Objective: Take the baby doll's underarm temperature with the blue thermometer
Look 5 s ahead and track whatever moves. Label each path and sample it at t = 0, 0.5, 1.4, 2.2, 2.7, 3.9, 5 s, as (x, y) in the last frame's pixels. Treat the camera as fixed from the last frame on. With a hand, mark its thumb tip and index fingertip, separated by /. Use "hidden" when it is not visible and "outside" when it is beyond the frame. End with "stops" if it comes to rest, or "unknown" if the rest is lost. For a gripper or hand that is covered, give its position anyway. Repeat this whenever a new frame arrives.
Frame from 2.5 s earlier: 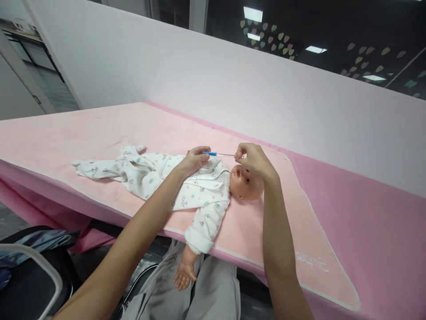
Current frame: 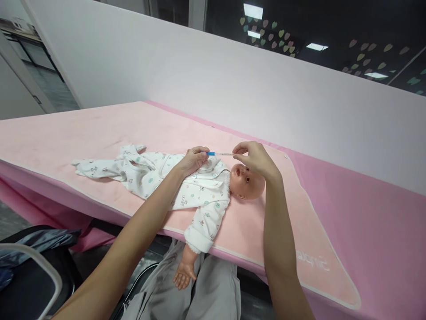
blue-tipped glass thermometer: (219, 154) (218, 153) (215, 153) (243, 203) (234, 200) hidden hidden
left hand: (208, 155)/(205, 152) (206, 148)/(202, 154) (200, 141)/(199, 154) (221, 169)/(221, 170) (217, 175)/(223, 171) (217, 174)/(221, 172) (213, 185)/(228, 168)
right hand: (237, 155)/(233, 156) (236, 152)/(232, 157) (233, 151)/(231, 159) (260, 207)/(260, 218) (231, 196)/(230, 193) (220, 179)/(216, 178) (220, 180)/(214, 175)

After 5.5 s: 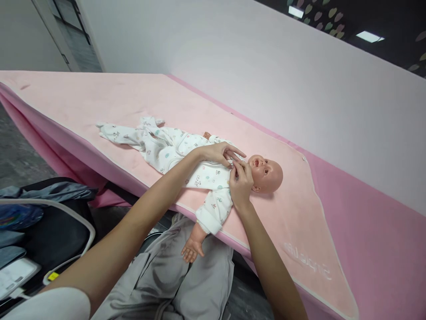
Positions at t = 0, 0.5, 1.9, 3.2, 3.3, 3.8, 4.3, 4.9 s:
left hand: (228, 169)/(247, 158) (230, 168)/(246, 157) (229, 168)/(246, 159) (229, 168)/(245, 153) (229, 168)/(245, 151) (229, 167)/(246, 151) (229, 167)/(244, 158) (231, 161)/(242, 153)

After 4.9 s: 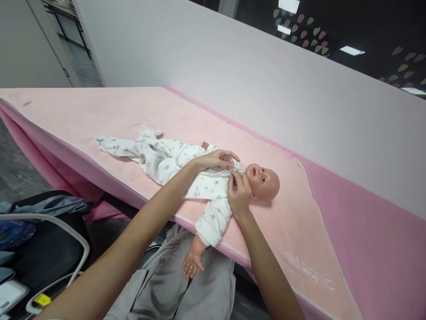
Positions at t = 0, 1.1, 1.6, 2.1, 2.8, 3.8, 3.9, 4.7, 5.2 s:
left hand: (229, 170)/(240, 163) (212, 172)/(214, 169) (210, 170)/(213, 168) (210, 172)/(212, 168) (208, 169)/(211, 169) (208, 171)/(213, 168) (208, 171)/(213, 169) (209, 170)/(211, 169) (209, 171)/(213, 166)
right hand: (233, 177)/(229, 171) (215, 172)/(214, 170) stops

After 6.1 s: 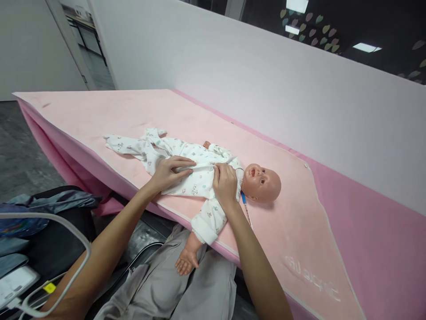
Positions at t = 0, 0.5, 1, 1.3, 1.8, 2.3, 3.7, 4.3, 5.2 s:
left hand: (192, 171)/(196, 164) (192, 174)/(196, 166) (190, 173)/(195, 165) (190, 170)/(194, 167) (190, 172)/(192, 167) (190, 170)/(191, 167) (191, 173)/(197, 173) (191, 175)/(197, 177) (195, 178)/(198, 174)
right hand: (216, 168)/(213, 168) (205, 172)/(201, 164) (205, 170)/(204, 172) (205, 170)/(205, 171) (205, 170)/(205, 172) (205, 170)/(205, 172) (206, 170)/(206, 174) (207, 170)/(206, 173) (206, 171)/(203, 170)

